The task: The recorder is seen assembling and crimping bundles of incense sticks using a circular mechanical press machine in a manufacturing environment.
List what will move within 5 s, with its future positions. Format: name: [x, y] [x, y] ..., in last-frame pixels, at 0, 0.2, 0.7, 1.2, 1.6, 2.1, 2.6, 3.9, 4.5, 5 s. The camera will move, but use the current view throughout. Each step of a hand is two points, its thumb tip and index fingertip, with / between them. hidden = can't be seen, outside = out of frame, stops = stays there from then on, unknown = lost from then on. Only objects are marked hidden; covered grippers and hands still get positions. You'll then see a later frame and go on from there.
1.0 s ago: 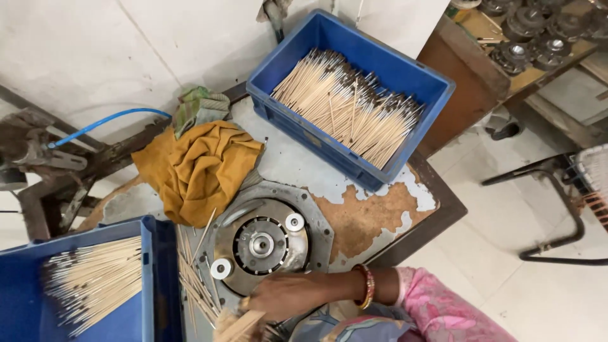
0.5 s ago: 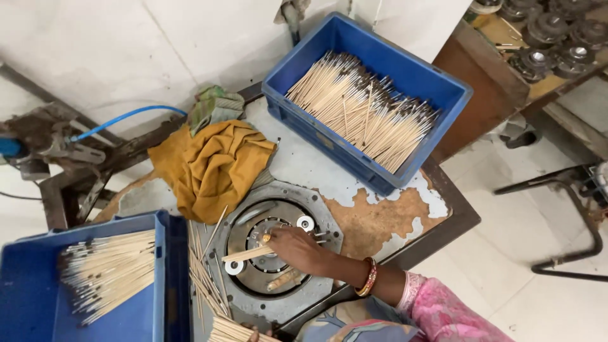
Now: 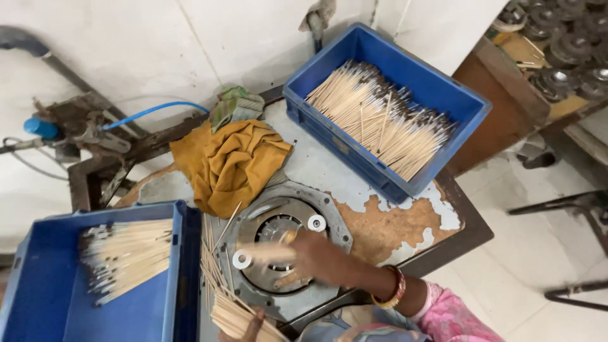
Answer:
large bundle of wooden sticks: [245, 322] [253, 329] [258, 329] [253, 337] [254, 327] [258, 332] [252, 326] [258, 327] [258, 323] [255, 330]
small bunch of wooden sticks: [278, 253] [273, 248] [268, 309] [274, 246] [274, 292] [273, 249] [274, 241] [274, 246] [278, 247] [262, 313]
left hand: [256, 329]/[246, 318] [251, 319]/[240, 309] [273, 321]/[257, 303] [252, 327]/[244, 318] [268, 316]/[256, 301] [262, 325]/[255, 316] [261, 315]/[251, 306] [271, 328]/[263, 316] [262, 316]/[256, 308] [275, 326]/[260, 302]
right hand: [285, 265]/[278, 248] [287, 247]/[288, 245] [275, 312]/[271, 300] [285, 242]/[277, 235] [289, 290]/[282, 288] [286, 248]/[277, 240] [286, 243]/[278, 231] [289, 247]/[282, 243] [296, 247]/[297, 247] [267, 328]/[264, 315]

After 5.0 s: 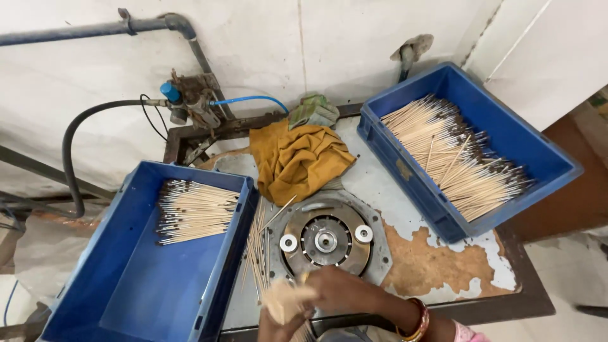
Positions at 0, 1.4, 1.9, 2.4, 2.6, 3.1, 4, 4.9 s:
large bundle of wooden sticks: [287, 312] [281, 301] [282, 304] [277, 303] [272, 309] [291, 306] [282, 302] [280, 298]
small bunch of wooden sticks: [304, 294] [330, 236] [320, 253] [325, 244] [323, 244] [314, 290] [331, 238] [327, 240]
left hand: [306, 315]/[297, 289] [293, 300]/[288, 289] [299, 309]/[291, 292] [291, 304]/[284, 295] [296, 309]/[282, 297] [310, 310]/[298, 284] [292, 296]/[289, 290] [294, 300]/[286, 292]
right hand: [306, 308]/[305, 296] [343, 245]/[342, 240] [319, 266]/[320, 244] [341, 239]/[331, 227] [331, 245]/[328, 239] [312, 307]/[315, 293] [347, 240]/[340, 235] [336, 242]/[336, 241]

